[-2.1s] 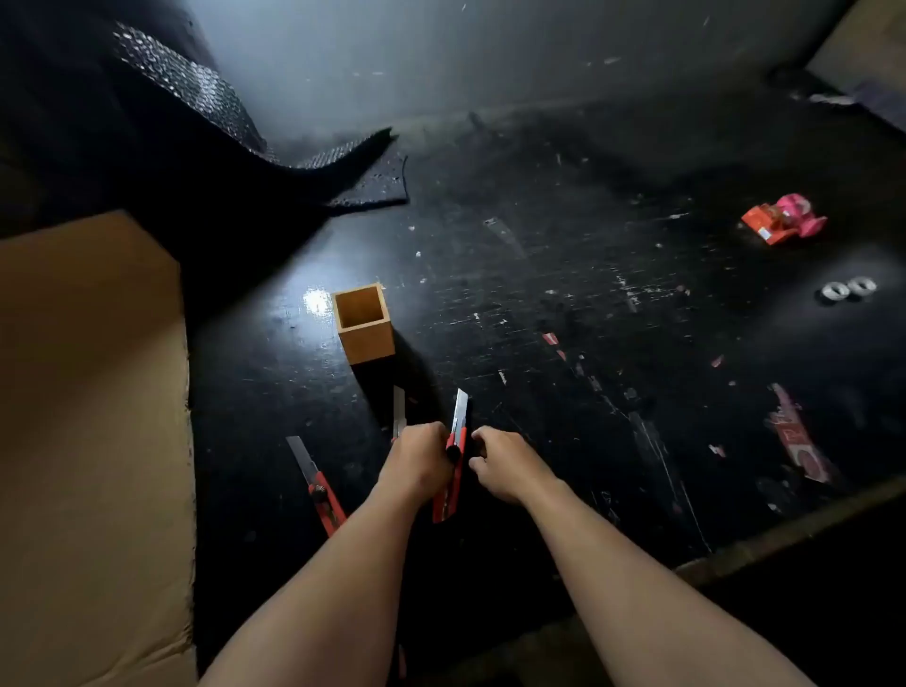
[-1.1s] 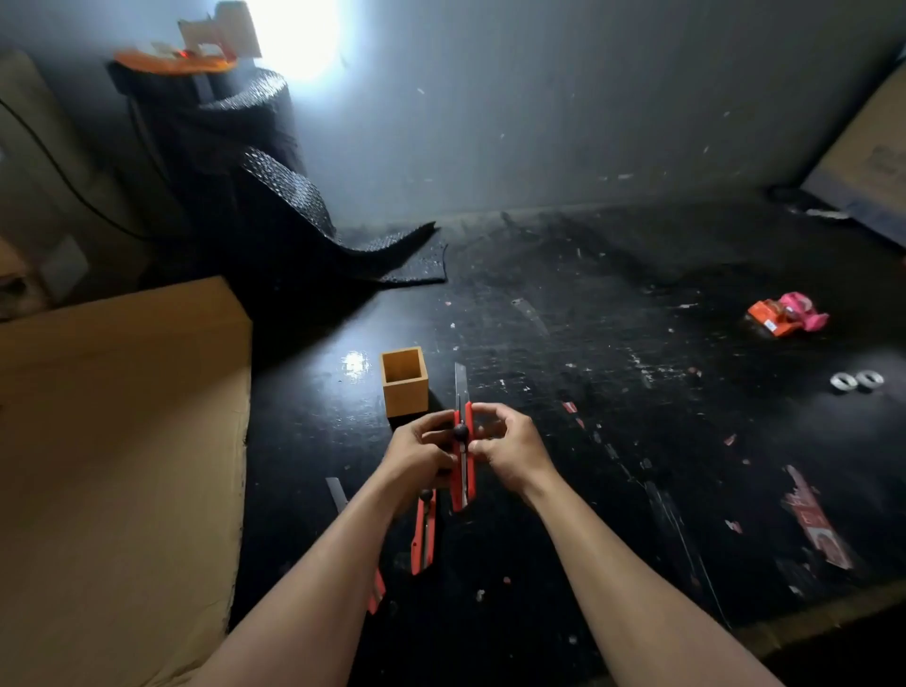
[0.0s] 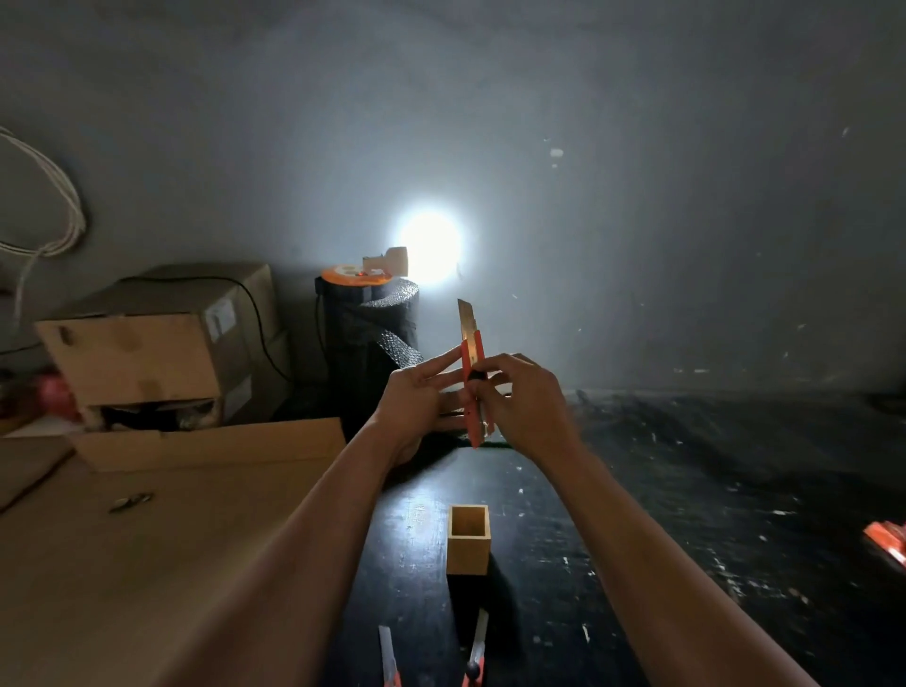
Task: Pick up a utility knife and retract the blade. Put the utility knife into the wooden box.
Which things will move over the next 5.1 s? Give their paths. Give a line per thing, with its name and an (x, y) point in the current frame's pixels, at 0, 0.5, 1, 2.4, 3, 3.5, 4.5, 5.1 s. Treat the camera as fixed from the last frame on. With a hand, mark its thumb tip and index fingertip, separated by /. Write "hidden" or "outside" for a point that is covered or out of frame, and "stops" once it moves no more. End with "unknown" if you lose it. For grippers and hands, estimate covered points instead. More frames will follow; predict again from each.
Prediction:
red utility knife: (473, 378) (469, 363) (474, 357) (471, 390) (482, 464) (481, 478) (475, 512) (477, 516)
left hand: (470, 397)/(474, 353) (467, 377)/(467, 332) (471, 377)/(473, 325) (461, 410)/(474, 366) (443, 524)/(433, 478) (474, 538)/(445, 487) (474, 544)/(455, 503) (463, 643)/(465, 616)
right hand: (475, 377)/(474, 369) (473, 397)/(468, 386) (484, 396)/(468, 382) (474, 367)/(486, 332) (485, 446)/(483, 408) (492, 473)/(483, 440) (482, 494)/(479, 478) (491, 623)/(485, 611)

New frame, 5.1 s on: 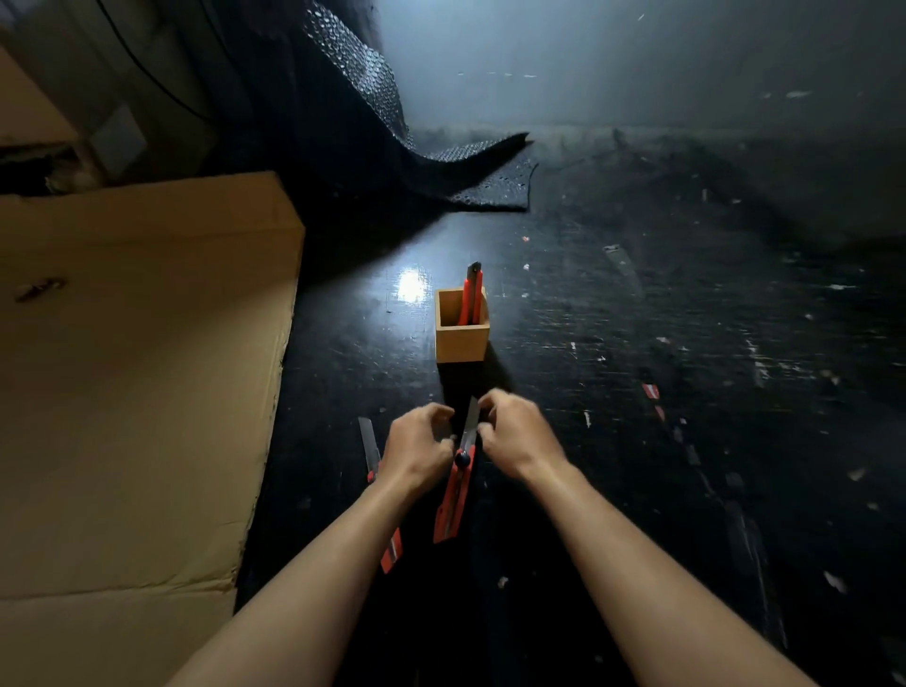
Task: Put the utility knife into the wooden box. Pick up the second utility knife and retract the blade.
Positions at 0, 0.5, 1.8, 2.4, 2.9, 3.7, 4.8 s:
red utility knife: (459, 476) (464, 477) (456, 213) (451, 188) (453, 169) (482, 240) (460, 286)
left hand: (450, 443)/(454, 414) (468, 497)/(471, 467) (440, 301)/(456, 201) (423, 239)/(434, 130) (422, 223)/(442, 98) (445, 302)/(480, 198) (474, 337)/(455, 304)
right hand: (484, 424)/(477, 411) (470, 496)/(469, 457) (450, 229)/(468, 188) (436, 297)/(454, 245) (453, 277)/(435, 226) (488, 206)/(529, 107) (471, 265)/(458, 229)

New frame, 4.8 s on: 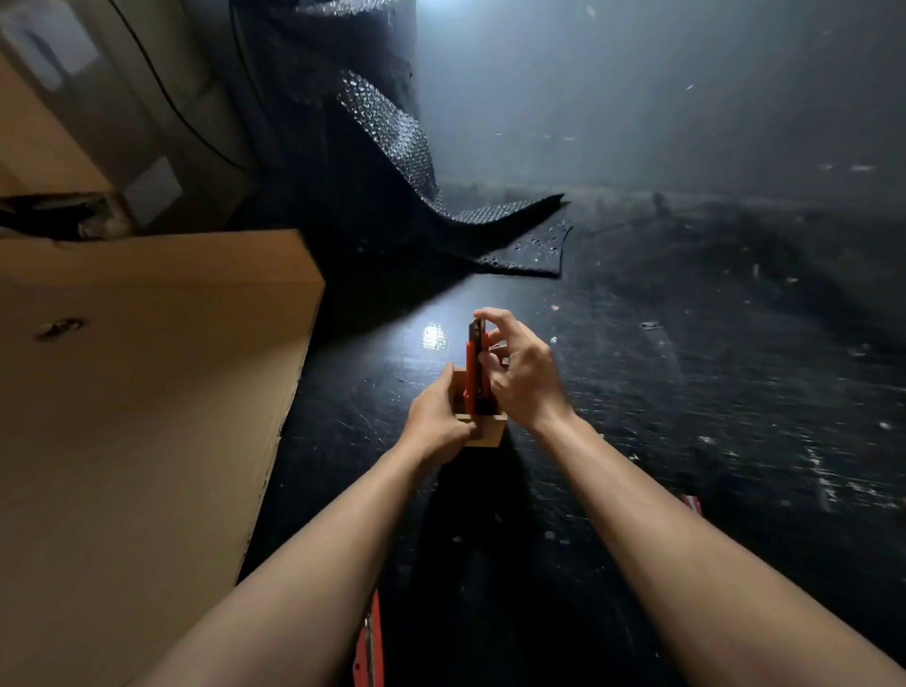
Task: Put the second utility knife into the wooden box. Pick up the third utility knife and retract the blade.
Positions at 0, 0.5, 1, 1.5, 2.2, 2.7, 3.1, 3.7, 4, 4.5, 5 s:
red utility knife: (477, 367) (465, 381) (469, 373) stops
red utility knife: (369, 646) (369, 646) (369, 646) (352, 632) (387, 590) (428, 493) (455, 504) (417, 508) (413, 480) (430, 476) (462, 493)
left hand: (488, 430)/(471, 388) (479, 432)/(453, 362) (439, 458)/(426, 413) (339, 643)/(345, 596) (393, 612)/(402, 559) (421, 534)/(434, 453) (412, 537)/(461, 416) (419, 505)/(443, 385) (412, 481)/(439, 360) (424, 468)/(450, 341) (446, 487)/(475, 365)
right hand: (490, 353)/(478, 314) (478, 354)/(475, 325) (464, 405)/(461, 388) (363, 632)/(362, 608) (404, 622)/(393, 571) (458, 531)/(469, 453) (470, 471)/(474, 401) (433, 547)/(433, 512) (408, 555)/(440, 498) (446, 522)/(430, 483) (470, 529)/(450, 515)

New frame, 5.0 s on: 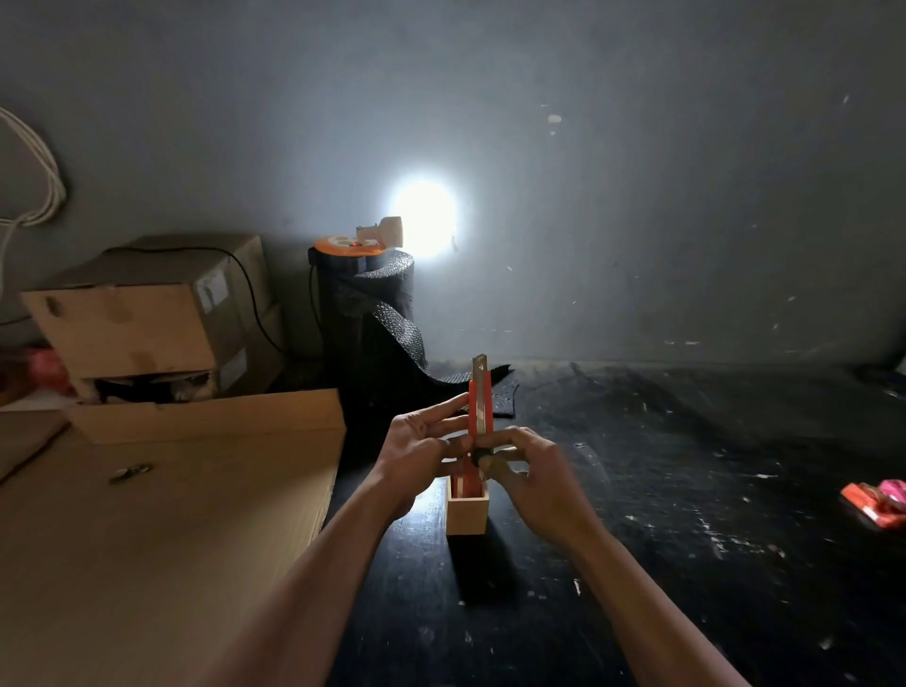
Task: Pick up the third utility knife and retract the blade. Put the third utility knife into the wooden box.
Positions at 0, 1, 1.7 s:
red utility knife: (480, 421) (489, 450) (477, 466)
left hand: (471, 445)/(477, 399) (468, 482)/(462, 458) (473, 507)/(451, 468)
right hand: (481, 457)/(475, 445) (496, 436)/(488, 397) (480, 465)/(475, 442)

